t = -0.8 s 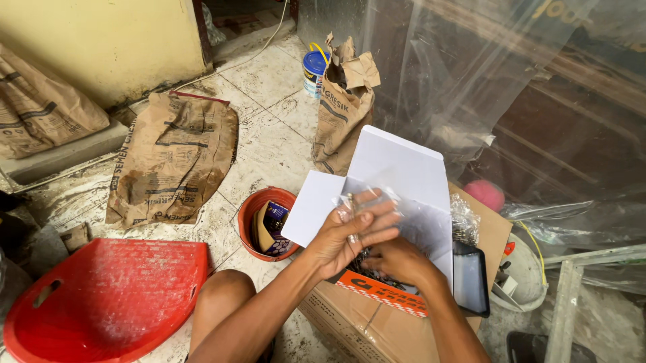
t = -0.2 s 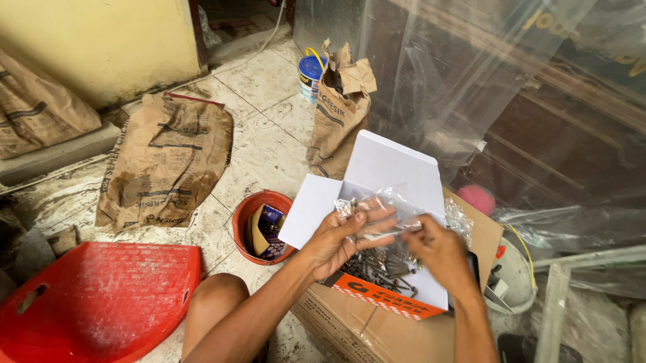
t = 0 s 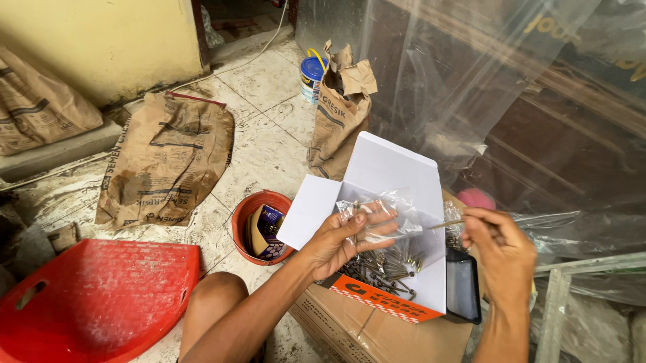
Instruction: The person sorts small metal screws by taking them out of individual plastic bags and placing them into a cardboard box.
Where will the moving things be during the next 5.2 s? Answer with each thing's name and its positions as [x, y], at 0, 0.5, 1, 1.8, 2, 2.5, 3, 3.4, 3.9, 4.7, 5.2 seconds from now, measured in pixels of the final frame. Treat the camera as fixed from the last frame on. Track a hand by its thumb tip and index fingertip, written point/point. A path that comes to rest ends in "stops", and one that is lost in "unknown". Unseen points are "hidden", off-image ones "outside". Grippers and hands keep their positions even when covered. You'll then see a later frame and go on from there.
small clear plastic bag of screws: [378, 218] [390, 233] [390, 241] [389, 223] [390, 224] [379, 220] [389, 226] [390, 233] [391, 241] [376, 216] [381, 222]
long metal screw: [447, 224] [414, 229] hidden hidden hidden hidden hidden hidden hidden hidden hidden
long metal screw: hidden hidden hidden hidden hidden hidden [453, 221] [430, 232] hidden hidden hidden
left hand: [365, 216]/[385, 211] [378, 231]/[393, 226] [380, 238]/[396, 229] [376, 223]/[388, 217] [379, 219]/[391, 214] [362, 218]/[379, 209] [372, 224]/[388, 212] [375, 228]/[392, 215] [380, 238]/[399, 232] [364, 214]/[375, 209] [369, 222]/[382, 212]
right hand: [467, 222]/[468, 212] [439, 220]/[447, 218] [430, 233]/[398, 221] [360, 261]/[356, 244] [361, 259]/[358, 247] [390, 246]/[390, 254] [479, 225]/[498, 220] [451, 227]/[468, 219] [421, 226]/[417, 222] [361, 275]/[361, 266] [454, 218]/[464, 204]

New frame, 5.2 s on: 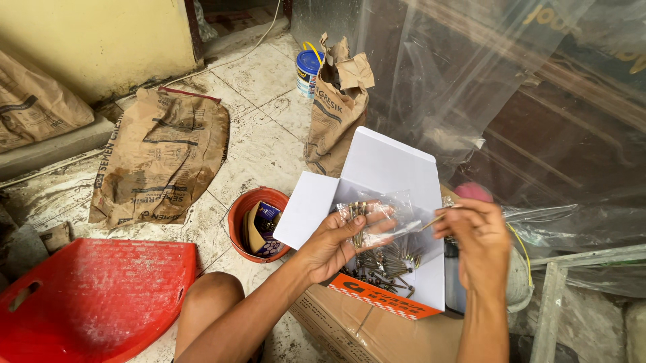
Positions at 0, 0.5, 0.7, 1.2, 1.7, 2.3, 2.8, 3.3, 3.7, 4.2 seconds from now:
small clear plastic bag of screws: [378, 219] [386, 234] [381, 234] [374, 223] [384, 234] [379, 224] [386, 232] [367, 211] [377, 214] [358, 213]
long metal screw: [432, 222] [412, 231] hidden hidden hidden hidden hidden hidden hidden hidden
long metal screw: hidden hidden hidden hidden hidden [459, 226] [412, 231] hidden hidden hidden
left hand: [366, 219]/[379, 208] [378, 231]/[393, 220] [376, 228]/[395, 215] [363, 224]/[384, 205] [369, 231]/[389, 218] [367, 219]/[378, 210] [377, 229]/[389, 220] [356, 209]/[369, 195] [358, 206]/[364, 187] [347, 203]/[348, 181]
right hand: [452, 214]/[462, 199] [419, 220]/[428, 213] [423, 219]/[413, 212] [346, 260]/[348, 251] [346, 259]/[346, 251] [473, 219]/[488, 209] [424, 223]/[433, 214] [448, 219]/[445, 191] [401, 210]/[402, 203] [378, 203]/[378, 195]

